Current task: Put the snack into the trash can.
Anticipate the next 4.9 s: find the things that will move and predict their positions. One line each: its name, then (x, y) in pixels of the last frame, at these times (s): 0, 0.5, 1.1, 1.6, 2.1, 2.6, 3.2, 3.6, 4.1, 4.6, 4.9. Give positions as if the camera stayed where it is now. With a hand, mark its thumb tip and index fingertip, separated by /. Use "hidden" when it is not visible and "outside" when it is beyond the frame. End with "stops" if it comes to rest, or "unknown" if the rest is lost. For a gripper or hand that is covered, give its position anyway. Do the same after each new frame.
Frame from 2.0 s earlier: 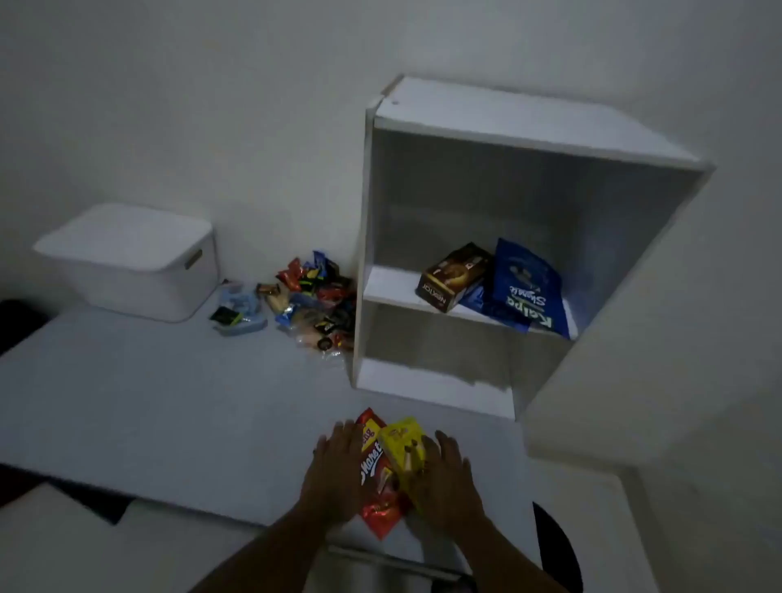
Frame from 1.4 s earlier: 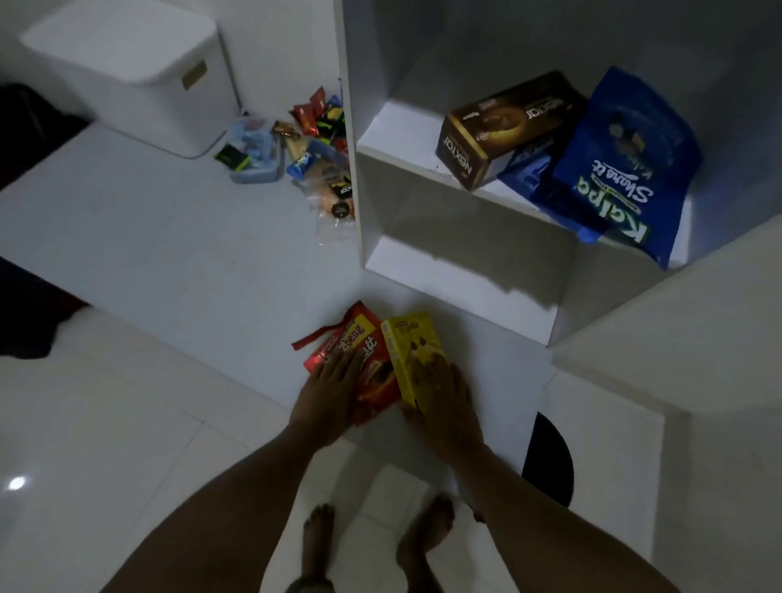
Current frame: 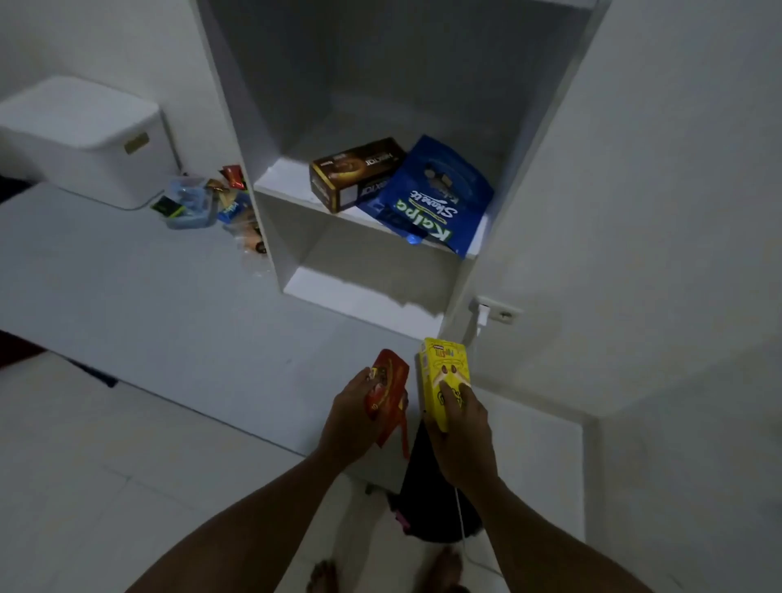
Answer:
red snack bag: (387, 391) (483, 413) (465, 467) (437, 448) (472, 448) hidden hidden hidden hidden hidden hidden
yellow snack box: (445, 379) (512, 371) (472, 449) hidden hidden hidden hidden hidden hidden hidden hidden
brown snack box: (356, 174) (356, 174) (356, 174) (356, 174) (356, 174) (356, 174) (372, 162) (346, 151) (334, 153) stops
blue Kalpa snack bags: (431, 196) (431, 196) (431, 196) (431, 196) (431, 196) (431, 196) (442, 189) (429, 194) (402, 188) (403, 185) (397, 179)
left hand: (399, 405)/(390, 387) (491, 425)/(462, 401) (474, 475)/(453, 467) (445, 460)/(426, 458) (446, 434)/(434, 431) (355, 320)/(338, 315) (357, 188)/(347, 141) (340, 183)/(333, 137) (339, 198)/(331, 149) stops
right hand: (427, 419)/(443, 385) (510, 400)/(508, 379) (478, 445)/(478, 455) (456, 426)/(457, 442) (448, 394)/(446, 402) (402, 303)/(390, 301) (400, 177)/(419, 161) (366, 203)/(405, 173) (351, 199)/(367, 200) (359, 202)/(383, 168) (373, 205)/(375, 155)

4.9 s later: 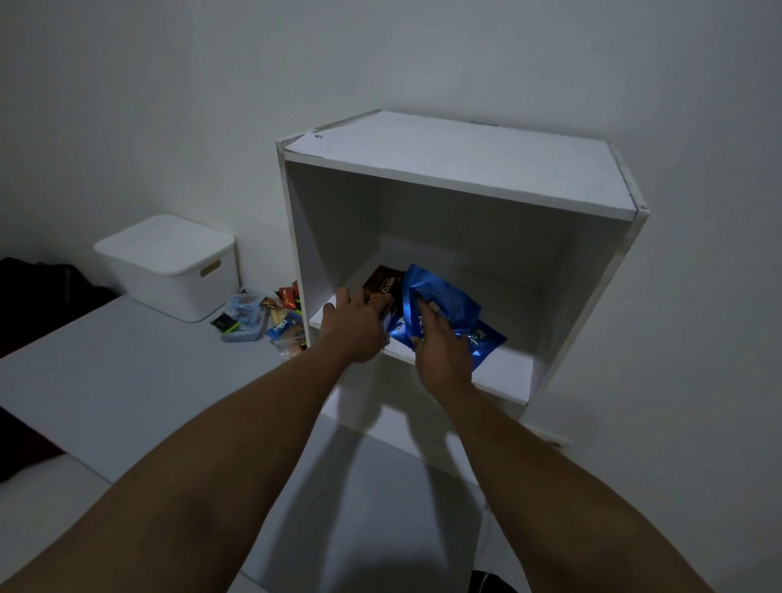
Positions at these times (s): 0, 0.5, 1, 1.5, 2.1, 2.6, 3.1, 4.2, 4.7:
brown snack box: (382, 290) (379, 291) (382, 291) (382, 302) (361, 293) (357, 325) (383, 408) outside outside
blue Kalpa snack bags: (442, 314) (441, 316) (440, 330) (438, 332) (462, 303) (445, 325) (407, 375) outside outside
left hand: (391, 332)/(386, 288) (390, 332)/(384, 288) (391, 333)/(386, 289) (387, 327)/(382, 302) (364, 323)/(362, 275) (362, 355)/(354, 315) (383, 446)/(354, 401) outside outside
right hand: (421, 342)/(425, 298) (436, 340)/(423, 321) (426, 374)/(428, 341) (465, 367)/(425, 331) (433, 348)/(461, 330) (448, 373)/(452, 333) (431, 412)/(429, 374) outside outside

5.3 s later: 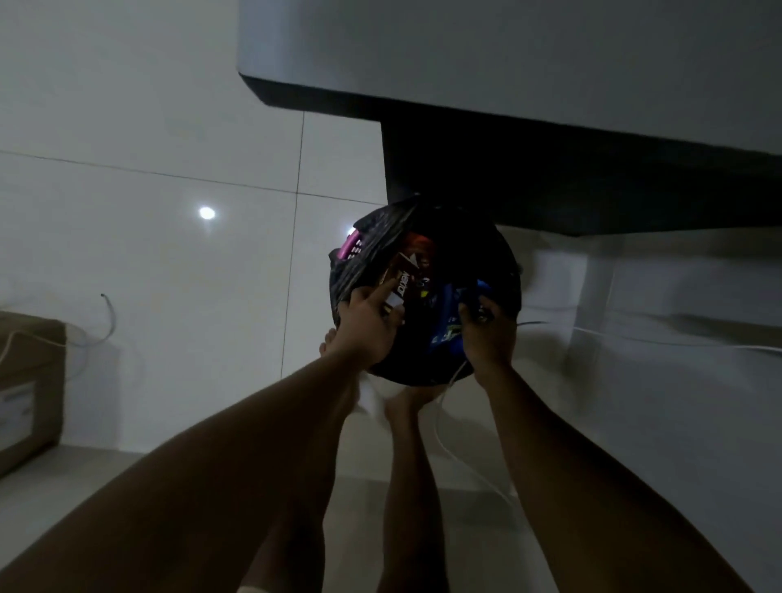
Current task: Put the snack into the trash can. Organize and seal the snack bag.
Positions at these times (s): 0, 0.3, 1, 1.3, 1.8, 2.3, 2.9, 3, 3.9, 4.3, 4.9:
blue Kalpa snack bags: (457, 317) (431, 290) hidden hidden hidden hidden hidden hidden hidden hidden hidden
left hand: (403, 305)/(393, 276) (395, 309)/(388, 268) (444, 385)/(379, 163) unknown
right hand: (462, 303)/(476, 297) (480, 288)/(483, 285) outside/(731, 222) unknown

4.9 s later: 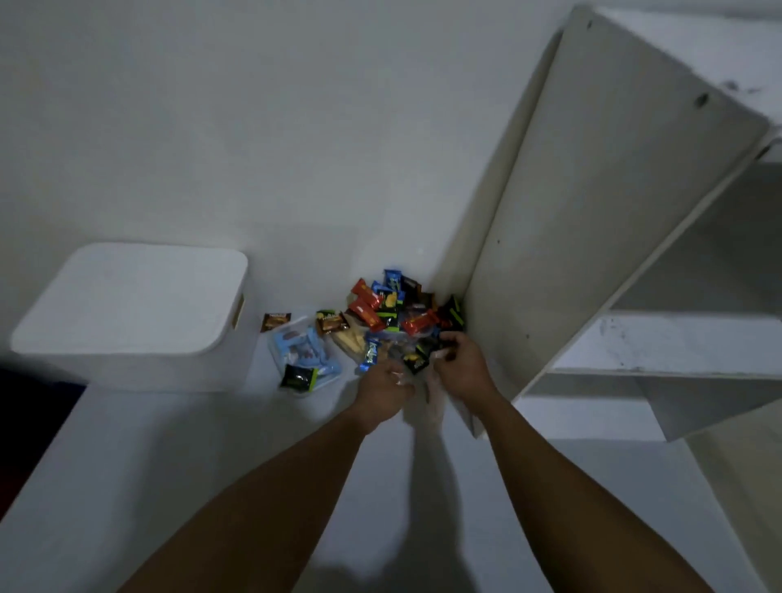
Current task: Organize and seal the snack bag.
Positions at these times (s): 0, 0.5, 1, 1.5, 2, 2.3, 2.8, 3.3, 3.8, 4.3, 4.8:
clear pouch of orange snacks: (419, 379) (402, 320) (392, 271) (395, 258) (383, 247) (372, 243) (357, 224) (374, 214) (378, 198) (377, 194) (381, 201)
left hand: (409, 391)/(408, 374) (392, 284)/(389, 286) (381, 207)/(382, 213) (377, 190)/(385, 200) (370, 176)/(379, 181) (349, 166)/(356, 175) (362, 145)/(361, 151) (383, 131)/(385, 140) (370, 118)/(368, 127) (370, 109)/(371, 113) (370, 110)/(374, 112)
right hand: (441, 357)/(439, 340) (408, 271)/(412, 259) (396, 210)/(403, 220) (396, 189)/(399, 197) (390, 175)/(392, 184) (387, 174)/(396, 171) (382, 149)/(384, 159) (393, 130)/(388, 142) (422, 109)/(406, 123) (406, 111)/(401, 115) (395, 119)/(398, 118)

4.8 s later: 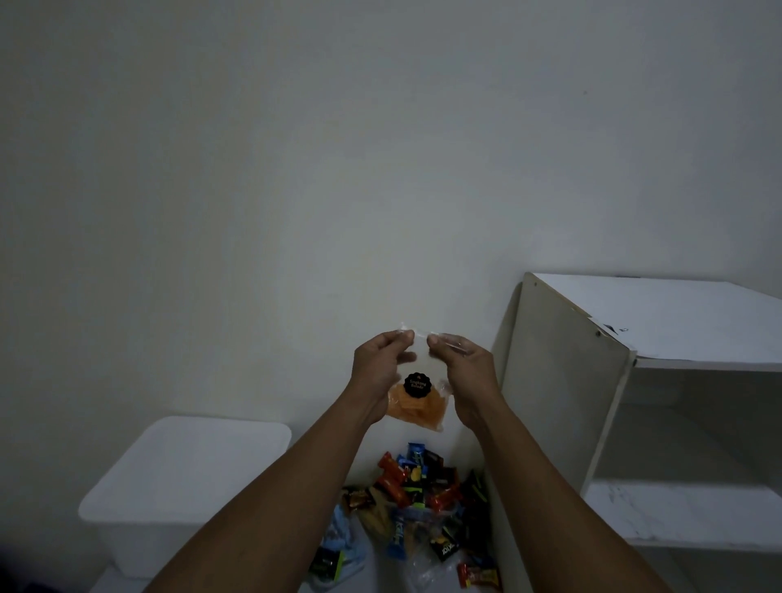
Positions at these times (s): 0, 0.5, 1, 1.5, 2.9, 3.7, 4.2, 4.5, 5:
clear pouch of orange snacks: (418, 384) (414, 386) (407, 383) (408, 390) (391, 400) (377, 453) (393, 591) outside outside
left hand: (413, 333)/(415, 333) (417, 337)/(419, 338) (397, 326)/(408, 334) (414, 340)/(419, 341) (406, 345)/(414, 348) (371, 393)/(376, 402) (384, 582)/(373, 579) outside (410, 588)/(413, 574)
right hand: (428, 337)/(428, 335) (424, 338)/(422, 336) (420, 337)/(419, 336) (419, 341)/(416, 341) (410, 347)/(413, 364) (410, 409)/(425, 434) outside outside (427, 566)/(419, 558)

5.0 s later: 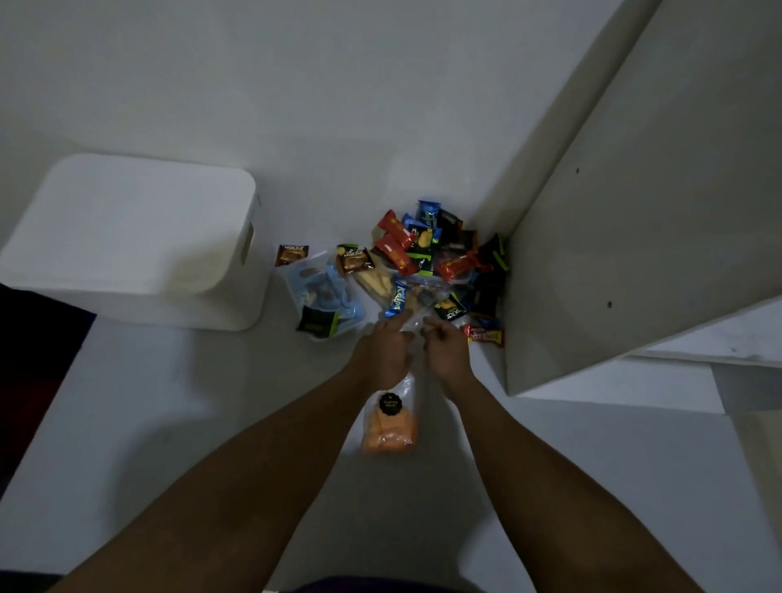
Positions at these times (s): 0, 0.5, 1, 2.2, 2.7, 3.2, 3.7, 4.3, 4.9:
clear pouch of yellow stick snacks: (381, 287) (384, 290) (420, 317) (370, 150) (388, 141) (360, 134) (365, 126) (362, 130) (351, 133)
left hand: (408, 353)/(413, 339) (395, 341)/(401, 330) (412, 319)/(418, 290) outside outside outside outside outside outside
right hand: (429, 334)/(421, 325) (416, 316)/(408, 315) (436, 311)/(425, 310) outside outside outside outside outside outside

